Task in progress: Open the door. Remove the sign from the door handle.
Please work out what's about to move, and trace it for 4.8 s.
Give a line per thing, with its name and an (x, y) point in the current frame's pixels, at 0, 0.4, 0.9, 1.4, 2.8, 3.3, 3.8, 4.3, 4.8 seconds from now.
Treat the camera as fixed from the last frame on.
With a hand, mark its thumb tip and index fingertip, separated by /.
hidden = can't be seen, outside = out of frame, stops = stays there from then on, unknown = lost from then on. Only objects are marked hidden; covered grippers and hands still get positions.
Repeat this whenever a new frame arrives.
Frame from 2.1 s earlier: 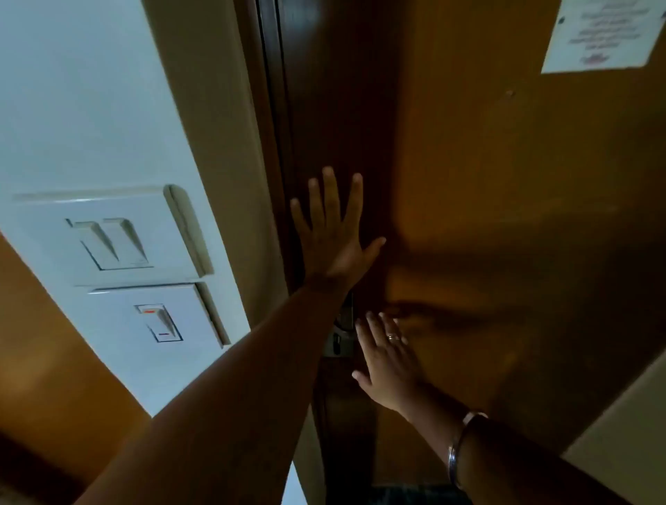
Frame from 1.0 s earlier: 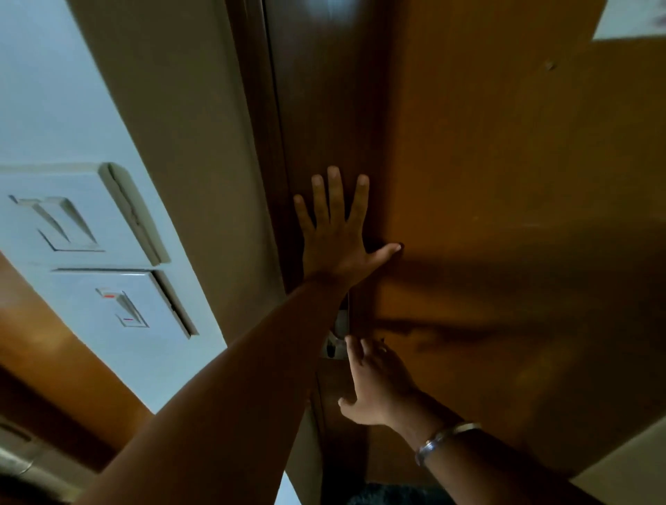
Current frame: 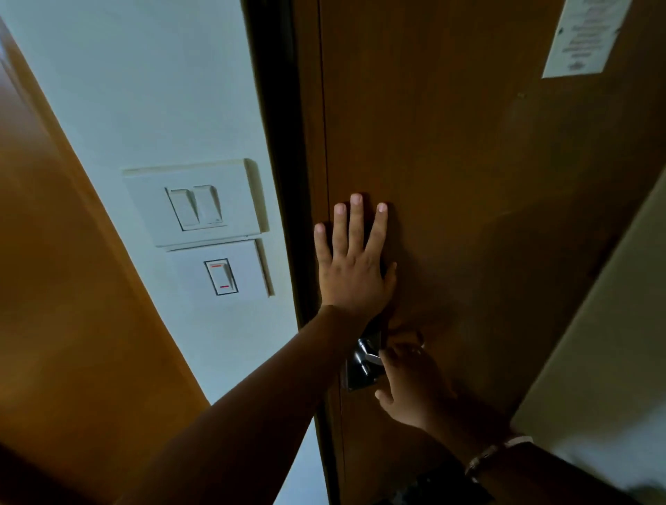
brown wooden door: (458, 229) (500, 222) (659, 231) outside outside outside outside outside outside
white do-not-disturb sign: hidden hidden hidden outside outside outside (621, 493) outside outside
left hand: (392, 264)/(376, 207) (378, 339)/(354, 271) (433, 376)/(443, 323) outside/(575, 490) outside outside outside (665, 489)/outside (665, 429)/outside
right hand: (373, 386)/(376, 350) (420, 420)/(422, 381) (412, 435)/(428, 361) (605, 457)/(630, 362) outside outside outside outside outside

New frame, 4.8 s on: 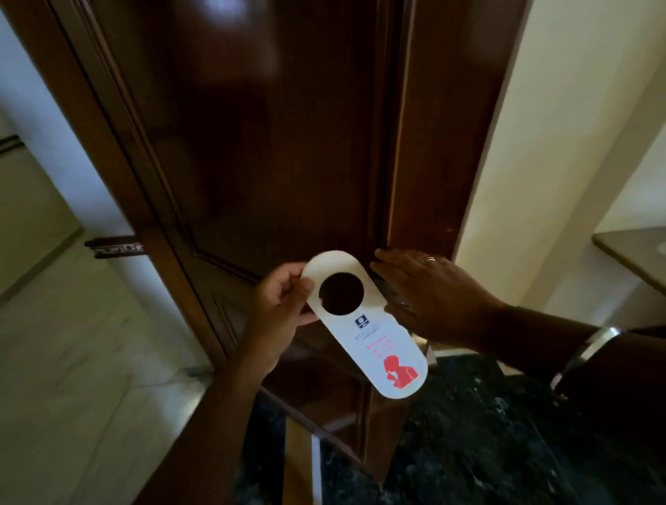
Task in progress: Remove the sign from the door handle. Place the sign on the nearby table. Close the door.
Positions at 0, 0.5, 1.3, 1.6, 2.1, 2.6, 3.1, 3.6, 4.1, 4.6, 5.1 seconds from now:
brown wooden door: (291, 198) (328, 218) (328, 218) (328, 218) (328, 218) (328, 218) (319, 214) (265, 166) (230, 203) (132, 207) outside
white do-not-disturb sign: (365, 325) (494, 328) (433, 293) (399, 298) (382, 330) (384, 340) (384, 340) hidden hidden hidden hidden
left hand: (311, 283)/(313, 272) (461, 300)/(468, 288) (443, 290)/(434, 287) (410, 291)/(403, 289) (384, 315)/(373, 316) (377, 329)/(364, 336) (370, 269)/(342, 253) (359, 219)/(337, 165) (321, 246)/(299, 182) (220, 309)/(167, 242) (7, 393)/outside
right hand: (382, 311)/(372, 263) (528, 306)/(522, 305) (448, 265)/(440, 265) (414, 271)/(402, 271) (388, 304)/(381, 307) (387, 303)/(378, 304) (367, 253)/(343, 251) (349, 223)/(300, 218) (317, 268)/(277, 235) (224, 308)/(174, 232) (57, 345)/outside

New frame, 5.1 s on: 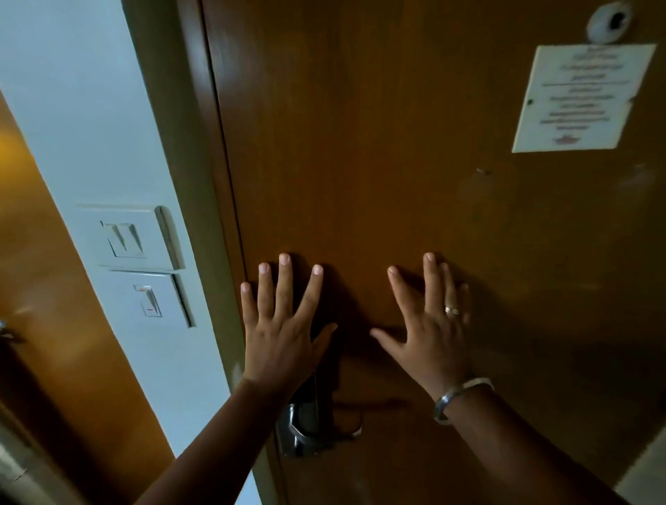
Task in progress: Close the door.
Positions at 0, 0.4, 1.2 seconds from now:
brown wooden door: (437, 250) (423, 233) (393, 231)
left hand: (335, 323)/(313, 265) (337, 293)/(319, 237) (342, 271)/(327, 223)
right hand: (375, 332)/(396, 266) (373, 291)/(390, 239) (371, 275)/(387, 228)

